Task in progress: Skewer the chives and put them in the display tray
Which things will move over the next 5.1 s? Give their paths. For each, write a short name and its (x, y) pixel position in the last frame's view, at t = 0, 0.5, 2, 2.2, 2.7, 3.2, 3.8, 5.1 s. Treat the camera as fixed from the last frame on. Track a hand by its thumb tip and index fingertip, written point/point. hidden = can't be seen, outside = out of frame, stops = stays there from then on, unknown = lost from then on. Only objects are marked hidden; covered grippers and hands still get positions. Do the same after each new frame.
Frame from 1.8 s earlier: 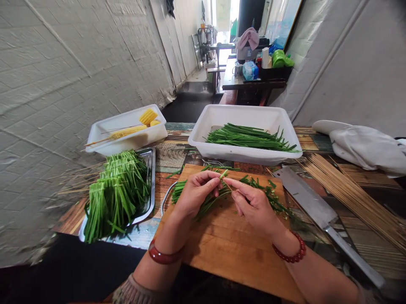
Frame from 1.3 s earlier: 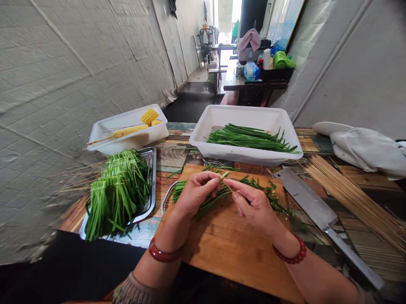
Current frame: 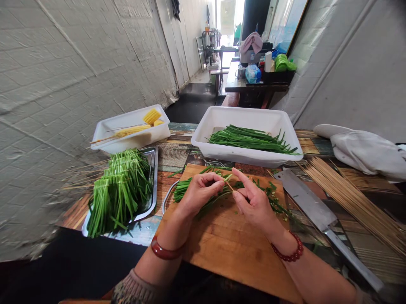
bamboo skewer with chives: (229, 185) (232, 184) (230, 188) (230, 188) (231, 188) (231, 186) (233, 187) (235, 212)
left hand: (228, 183)/(225, 188) (222, 177)/(224, 180) (225, 180)/(224, 183) (225, 181)/(223, 184) (226, 182)/(223, 184) (231, 187)/(226, 189) (235, 189)/(229, 204) (221, 191)/(222, 194)
right hand: (235, 192)/(232, 170) (236, 191)/(230, 185) (233, 192)/(224, 182) (233, 193)/(224, 184) (233, 193)/(224, 185) (233, 192)/(228, 179) (233, 190)/(231, 187) (241, 204)/(237, 202)

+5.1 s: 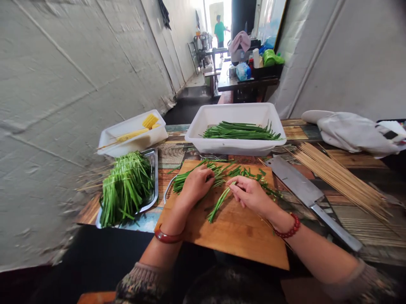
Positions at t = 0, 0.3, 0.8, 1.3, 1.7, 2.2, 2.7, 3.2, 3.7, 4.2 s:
bamboo skewer with chives: (225, 194) (223, 185) (225, 181) (225, 181) (228, 178) (224, 186) (226, 190) (225, 191) (223, 187) (223, 187)
green chive stalk: hidden (221, 168) (222, 168) (223, 170) (228, 173) hidden hidden hidden hidden hidden
left hand: (213, 179)/(215, 182) (224, 172)/(218, 173) (225, 172)/(222, 173) (226, 173)/(222, 175) (230, 177)/(226, 180) (232, 179)/(229, 190) (214, 172)/(215, 174) (214, 176)/(216, 180) (219, 174)/(220, 177) (222, 176)/(223, 178)
right hand: (228, 187)/(227, 187) (229, 179)/(224, 179) (229, 176)/(222, 175) (229, 176)/(223, 175) (230, 178)/(225, 170) (228, 179)/(228, 179) (231, 183)/(230, 182) (230, 183)/(227, 184) (230, 180)/(224, 179) (229, 180)/(223, 178)

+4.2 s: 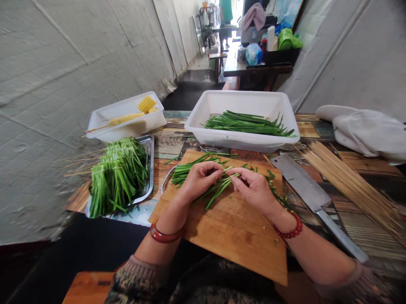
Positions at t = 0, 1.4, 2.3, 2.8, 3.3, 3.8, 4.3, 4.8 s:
bamboo skewer with chives: (224, 185) (225, 182) (232, 184) (229, 200) (232, 191) (230, 195) (229, 191) (230, 184)
left hand: (224, 173)/(224, 175) (226, 174)/(227, 178) (239, 192)/(231, 189) (213, 180)/(212, 179) (218, 178)/(221, 180) (217, 180)/(219, 182) (227, 174)/(223, 175) (232, 171)/(229, 172)
right hand: (232, 178)/(225, 175) (233, 177)/(229, 166) (239, 175)/(231, 178) (233, 187)/(236, 190) (246, 170)/(235, 182) (236, 180)/(241, 189) (237, 177)/(234, 184) (239, 172)/(232, 174)

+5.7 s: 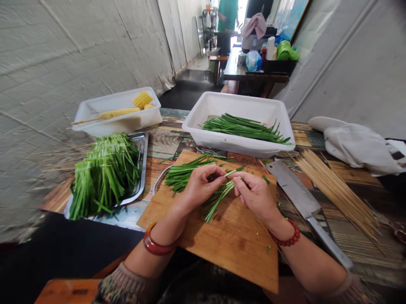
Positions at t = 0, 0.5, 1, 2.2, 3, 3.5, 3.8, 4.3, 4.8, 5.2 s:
bamboo skewer with chives: (225, 189) (225, 190) (225, 188) (225, 191) (235, 212) (227, 253) (229, 237) (236, 225) (237, 209) (227, 202)
wooden cutting board: (218, 212) (218, 212) (218, 212) (218, 212) (218, 214) (211, 210) (213, 205) (218, 202) stops
green chive stalk: hidden hidden hidden hidden hidden (230, 239) (230, 239) (215, 242) (236, 204) (253, 173)
left hand: (226, 178)/(226, 180) (228, 180)/(226, 183) (236, 187)/(232, 194) (231, 181)/(230, 195) (223, 207)/(223, 188) (207, 252)/(221, 219) (215, 257)/(220, 210) (204, 209)/(212, 202) (225, 194)/(224, 199) (233, 174)/(228, 174)
right hand: (234, 178)/(226, 179) (232, 180)/(230, 171) (236, 176)/(230, 173) (230, 182)/(228, 179) (248, 196)/(246, 198) (246, 235)/(240, 236) (244, 219)/(239, 222) (246, 199)/(244, 203) (251, 182)/(245, 187) (239, 182)/(235, 188)

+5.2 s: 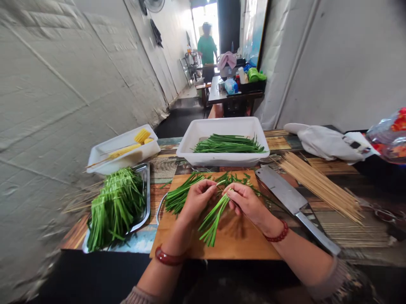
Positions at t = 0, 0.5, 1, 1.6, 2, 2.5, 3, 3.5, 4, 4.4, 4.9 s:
green chive stalk: (218, 183) (210, 186) (216, 186) (218, 186) (219, 187) hidden hidden hidden hidden hidden hidden
left hand: (220, 186)/(217, 187) (219, 188)/(216, 193) (221, 189)/(218, 194) (221, 191)/(219, 194) (220, 192)/(220, 195) (225, 195)/(226, 203) (221, 194)/(222, 202) (215, 195)/(215, 196) (213, 190)/(212, 191) (218, 190)/(216, 192) (220, 193)/(217, 194)
right hand: (225, 191)/(224, 197) (225, 193)/(219, 195) (225, 193)/(220, 193) (226, 193)/(219, 193) (225, 193)/(220, 187) (226, 194)/(222, 190) (226, 195)/(224, 194) (223, 198)/(222, 198) (224, 196)/(222, 194) (224, 195)/(218, 195) (224, 195)/(218, 194)

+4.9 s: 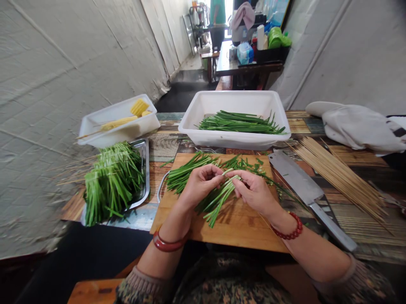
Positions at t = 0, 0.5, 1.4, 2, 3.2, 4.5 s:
bamboo skewer with chives: (223, 193) (224, 193) (225, 190) (221, 202) (223, 196) (224, 193)
left hand: (228, 177)/(223, 178) (229, 178)/(223, 179) (232, 181)/(229, 190) (218, 174)/(219, 177) (226, 179)/(226, 179) (225, 179)/(222, 181)
right hand: (232, 180)/(224, 178) (233, 181)/(224, 180) (232, 180)/(230, 174) (228, 189)/(225, 188) (231, 182)/(225, 181) (232, 181)/(226, 178)

